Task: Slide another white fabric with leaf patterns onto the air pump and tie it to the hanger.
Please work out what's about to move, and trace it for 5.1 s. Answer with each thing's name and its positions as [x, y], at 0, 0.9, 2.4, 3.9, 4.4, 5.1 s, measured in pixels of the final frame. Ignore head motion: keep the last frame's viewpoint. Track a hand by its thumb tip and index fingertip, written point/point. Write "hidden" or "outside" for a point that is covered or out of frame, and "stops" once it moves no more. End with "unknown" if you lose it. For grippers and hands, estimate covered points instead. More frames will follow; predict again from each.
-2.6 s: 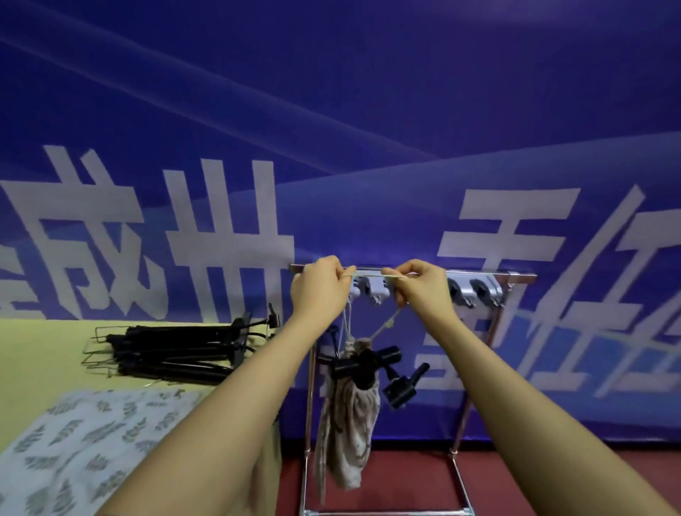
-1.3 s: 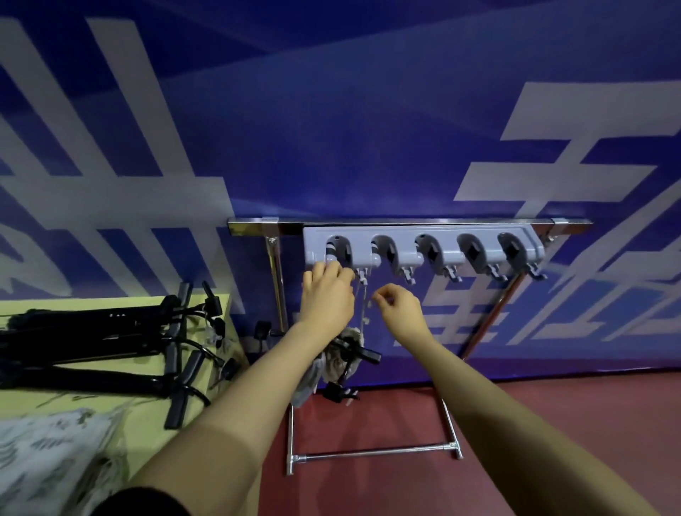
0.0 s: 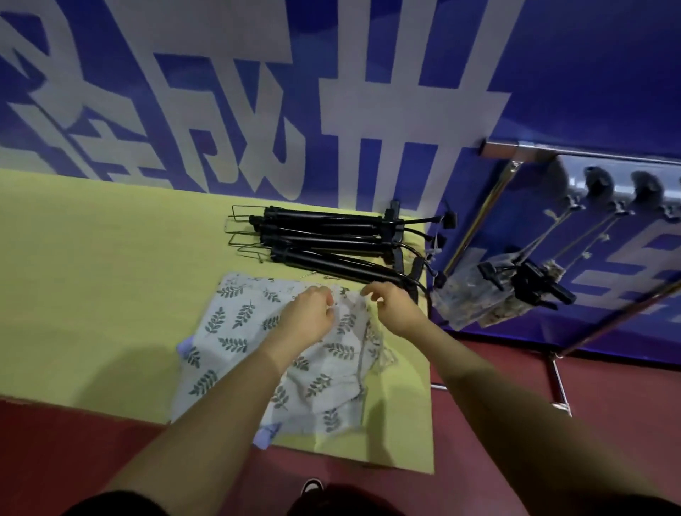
white leaf-patterned drawstring bag: [261, 346] [253, 342] [281, 353] [279, 328] [278, 331] [267, 326]
black air pump: [325, 227] [325, 227] [325, 227] [319, 220] [317, 219] [300, 191]
left hand: [328, 305]/[330, 303] [313, 309]/[318, 294] [274, 276]/[273, 241] [249, 233]/[250, 217] [257, 233]/[254, 216] [245, 236]/[242, 211]
right hand: [383, 306]/[361, 294] [339, 288]/[330, 284] [323, 254]/[324, 259] [327, 229]/[328, 211] [319, 226]/[323, 212] [299, 210]/[305, 181]

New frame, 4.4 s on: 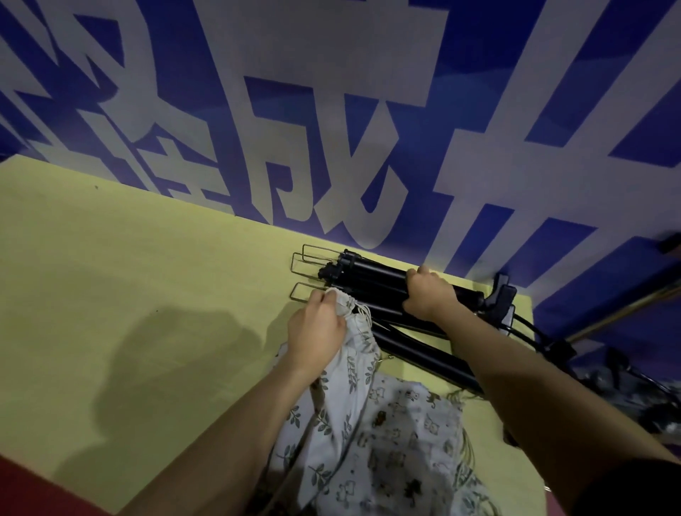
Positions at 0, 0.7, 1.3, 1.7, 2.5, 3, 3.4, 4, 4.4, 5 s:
white leaf-patterned drawstring bag: [330, 399] [313, 429] [306, 470] [293, 495] [318, 485] [297, 496] [291, 507] outside outside outside
black air pump: [402, 285] [403, 270] [438, 342] [426, 384] [433, 324] [382, 278] [349, 259] [362, 272] [361, 325] [340, 373]
left hand: [335, 309]/[332, 283] [327, 327]/[325, 287] [322, 353]/[309, 300] [315, 362]/[310, 296] [375, 360]/[360, 332] [345, 372]/[324, 366] [338, 344]/[323, 337] [348, 333]/[323, 319] [338, 313]/[293, 224] [372, 282]/[359, 245]
right hand: [407, 299]/[411, 278] [401, 299]/[413, 261] [421, 367]/[439, 333] [413, 408]/[414, 362] [425, 356]/[412, 330] [352, 363]/[348, 340] [370, 346]/[369, 359] [368, 298]/[388, 242] [342, 317]/[349, 292] [330, 351]/[340, 340]

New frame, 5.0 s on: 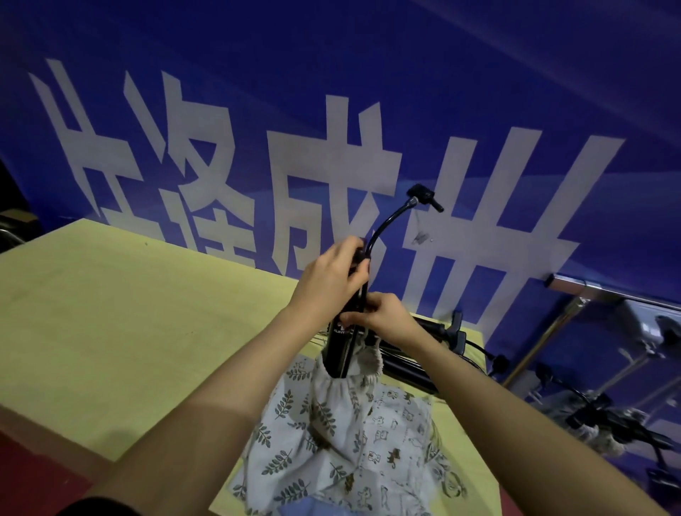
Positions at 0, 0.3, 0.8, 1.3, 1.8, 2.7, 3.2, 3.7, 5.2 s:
white leaf-patterned drawstring bag: [309, 431] [308, 433] [321, 373] [326, 371] [322, 366] [310, 365] [410, 353] [593, 441] [622, 440]
black air pump: [347, 325] [337, 328] [348, 301] [350, 300] [342, 296] [328, 291] [405, 279] [587, 366] [633, 447]
left hand: [366, 260]/[360, 245] [358, 266]/[349, 254] [353, 276]/[344, 271] [360, 271]/[373, 246] [372, 263]/[343, 252] [350, 265]/[319, 247] [522, 241]/[417, 218] outside outside
right hand: [340, 316]/[346, 312] [385, 278]/[374, 268] [404, 167]/[395, 192] [399, 170]/[412, 186] [395, 162]/[409, 186] [420, 160]/[429, 194] [662, 100]/outside outside outside

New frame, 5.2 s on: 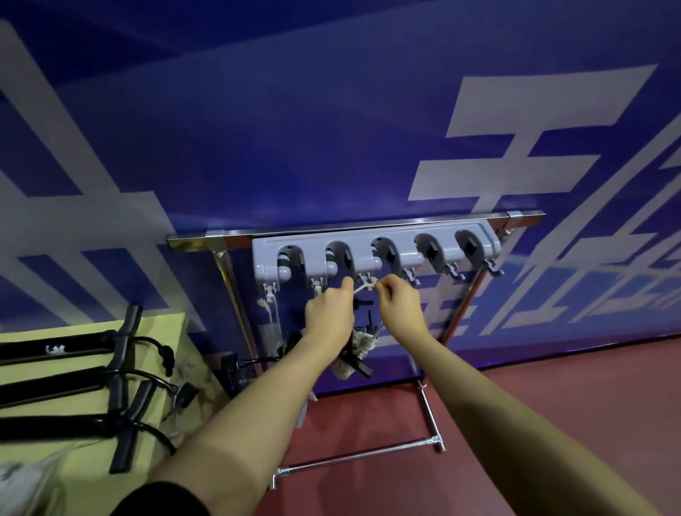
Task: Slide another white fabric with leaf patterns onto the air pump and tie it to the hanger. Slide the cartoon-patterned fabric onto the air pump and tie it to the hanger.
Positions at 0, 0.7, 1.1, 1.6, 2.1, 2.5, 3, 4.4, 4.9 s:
white leaf-patterned drawstring bag: [353, 353] [359, 373] stops
left hand: [341, 293]/[343, 286] [253, 397]/[250, 395] [45, 506]/[52, 500] outside outside outside outside outside outside
right hand: [378, 282]/[377, 295] [311, 372]/[304, 380] [147, 440]/[144, 447] outside outside outside outside outside outside

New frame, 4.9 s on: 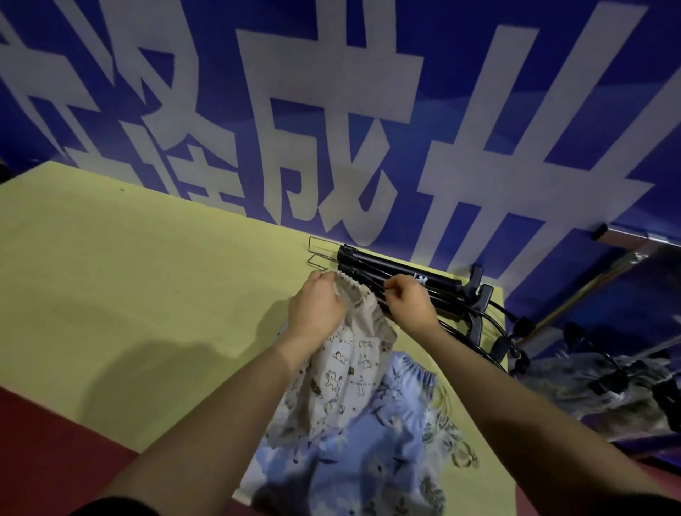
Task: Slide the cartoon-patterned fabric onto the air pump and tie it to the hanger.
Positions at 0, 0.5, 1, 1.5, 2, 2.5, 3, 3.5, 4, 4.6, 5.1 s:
cartoon-patterned drawstring bag: [338, 367] [329, 368] [324, 368] [336, 371] [331, 385] [337, 376] [340, 365] [347, 364] [353, 357] [347, 358] [329, 387]
black air pump: [431, 315] [413, 316] [413, 288] [441, 300] [438, 351] [471, 311] [433, 233] [396, 212] [388, 203] [400, 216] [376, 275]
left hand: [331, 291]/[332, 266] [326, 276]/[331, 267] [324, 286]/[334, 270] [347, 311]/[357, 289] [349, 324]/[360, 273] [381, 319]/[372, 290] [377, 302]/[356, 283] [371, 300]/[347, 284] [359, 288]/[339, 266] [368, 268]/[334, 242] [384, 182]/[354, 137]
right hand: [390, 289]/[384, 285] [390, 310]/[392, 293] [388, 286]/[397, 263] [416, 299]/[421, 272] [392, 354]/[394, 329] [418, 319]/[412, 306] [397, 306]/[398, 280] [368, 303]/[391, 307] [412, 249]/[418, 263] [393, 213]/[391, 203] [359, 258]/[367, 248]

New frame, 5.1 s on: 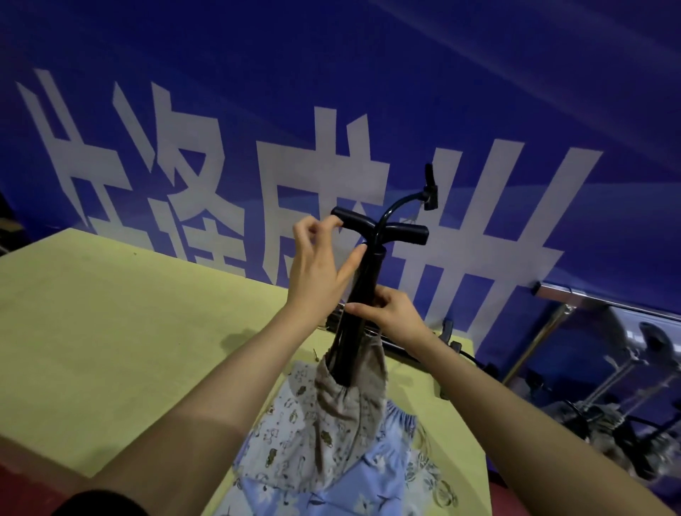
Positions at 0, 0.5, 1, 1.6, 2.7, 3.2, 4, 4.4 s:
cartoon-patterned drawstring bag: [319, 426] [320, 423] [341, 342] [405, 352] [425, 379] [449, 390] [427, 389] [512, 356]
black air pump: [359, 314] [351, 311] [353, 277] [388, 300] [430, 306] [444, 317] [418, 310] [464, 289]
left hand: [362, 245]/[342, 217] [362, 230]/[354, 219] [365, 225]/[352, 218] [383, 262]/[381, 234] [457, 297]/[433, 290] [457, 316]/[445, 296] [467, 307]/[413, 279] [463, 301]/[454, 270]
right hand: [346, 302]/[352, 295] [361, 313]/[354, 293] [395, 186]/[399, 203] [412, 170]/[434, 207] [515, 206]/[520, 233] [541, 217]/[562, 257] [545, 207]/[539, 250] [671, 148]/outside

